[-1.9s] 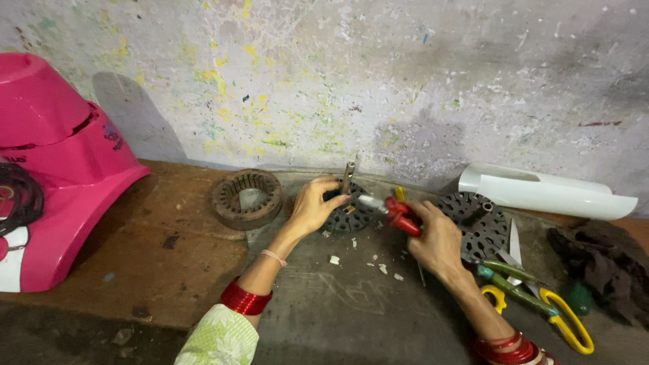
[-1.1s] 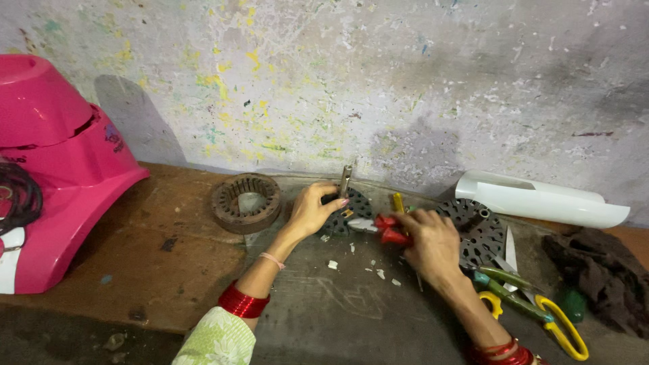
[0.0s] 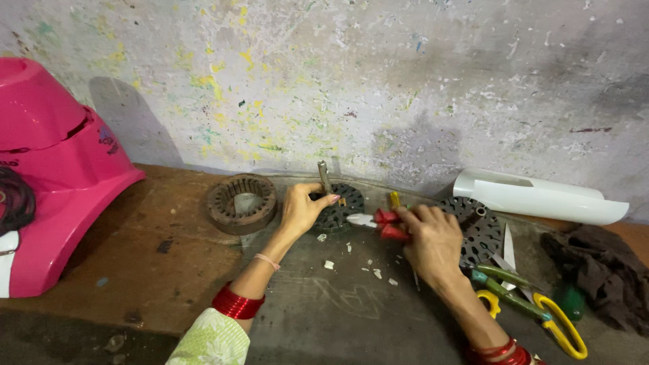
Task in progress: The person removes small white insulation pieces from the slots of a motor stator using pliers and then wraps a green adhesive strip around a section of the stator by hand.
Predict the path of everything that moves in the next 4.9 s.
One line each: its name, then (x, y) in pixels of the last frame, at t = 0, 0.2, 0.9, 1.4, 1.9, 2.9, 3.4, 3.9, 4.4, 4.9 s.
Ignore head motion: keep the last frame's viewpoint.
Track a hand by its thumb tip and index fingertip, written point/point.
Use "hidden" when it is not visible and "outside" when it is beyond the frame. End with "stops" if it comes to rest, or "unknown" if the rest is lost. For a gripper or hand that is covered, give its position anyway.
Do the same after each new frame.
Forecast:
red-handled cutting pliers: (386, 224) (392, 215) (389, 218) (388, 226) (386, 231) (408, 212) (380, 208) (383, 211) (394, 205) (394, 203)
left hand: (337, 198)/(329, 193) (336, 198)/(330, 192) (343, 202)/(330, 191) (345, 207)/(331, 193) (348, 211)/(338, 199) (345, 202)/(334, 194) (348, 206)/(338, 194) (349, 211)/(343, 202) (338, 196)/(330, 195) (334, 196)/(329, 197)
right hand: (419, 241)/(403, 210) (414, 236)/(405, 206) (411, 237)/(401, 206) (414, 238)/(401, 209) (415, 235)/(394, 210) (386, 218)/(388, 205) (359, 214)/(363, 208) (363, 219)/(368, 217) (377, 212)/(383, 209) (374, 222)/(380, 217)

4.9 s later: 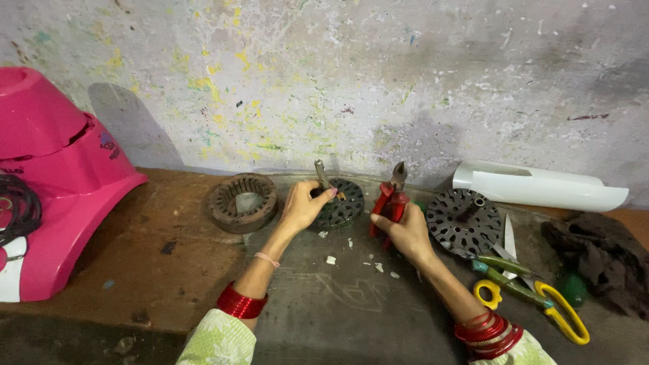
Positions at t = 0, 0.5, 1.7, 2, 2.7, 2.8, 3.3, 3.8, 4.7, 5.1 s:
red-handled cutting pliers: (392, 198) (370, 209) (395, 189) (387, 198) (379, 206) (378, 208) (379, 207) (381, 202) (377, 207) (374, 207)
left hand: (334, 193)/(329, 195) (333, 192)/(330, 191) (337, 192)/(324, 192) (339, 197)/(321, 196) (345, 200)/(325, 187) (346, 202)/(328, 187) (349, 214)/(336, 180) stops
right hand: (374, 218)/(380, 212) (381, 231)/(383, 206) (400, 219)/(406, 178) (397, 225)/(397, 186) (393, 226)/(381, 191) (387, 226)/(383, 192) (388, 219)/(380, 188) (389, 226)/(389, 187) (385, 232)/(383, 190) (383, 230)/(381, 191)

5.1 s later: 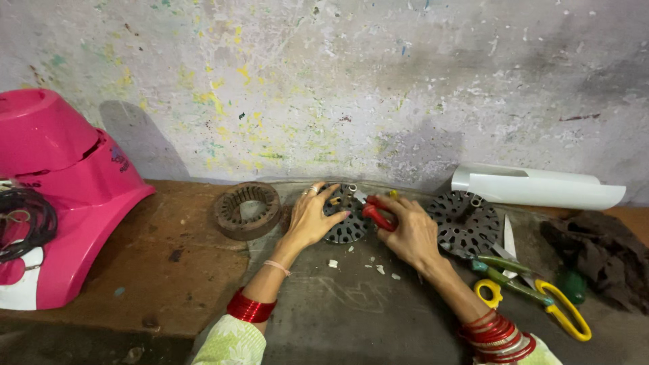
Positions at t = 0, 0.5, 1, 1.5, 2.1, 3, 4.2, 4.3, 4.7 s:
red-handled cutting pliers: (374, 211) (383, 198) (376, 212) (387, 195) (380, 209) (385, 196) (383, 207) (382, 208) (383, 214)
left hand: (347, 215)/(335, 185) (347, 214)/(334, 185) (347, 214)/(335, 186) (347, 213)/(335, 185) (347, 212)/(335, 185) (346, 214)/(334, 186) (334, 208)/(332, 193) stops
right hand: (383, 233)/(380, 196) (388, 222)/(392, 184) (384, 235)/(384, 196) (393, 219)/(397, 180) (390, 230)/(386, 197) (391, 220)/(400, 185) (387, 220)/(385, 200) (387, 220)/(390, 202) (395, 209)/(396, 195)

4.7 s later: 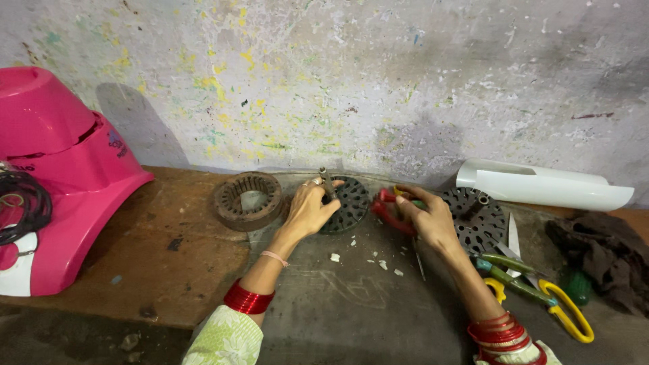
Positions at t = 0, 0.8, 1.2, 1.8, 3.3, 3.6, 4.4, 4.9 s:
red-handled cutting pliers: (387, 208) (385, 216) (392, 212) (396, 224) (399, 196) (392, 197) (399, 191) (387, 207)
black slotted stator with metal shaft: (341, 204) (342, 204) (341, 204) (339, 204) (340, 204) (342, 204) (329, 200) (328, 200)
left hand: (335, 202)/(340, 185) (343, 201)/(340, 184) (343, 200)/(341, 186) (341, 200)/(340, 188) (344, 198)/(317, 183) (347, 199)/(326, 182) (333, 197)/(319, 171) (331, 198)/(321, 176)
right hand: (400, 202)/(401, 188) (379, 240)/(391, 195) (394, 229)/(408, 193) (394, 243)/(404, 222) (402, 224)/(403, 194) (399, 221)/(396, 196) (420, 198)/(406, 189) (395, 217)/(396, 215)

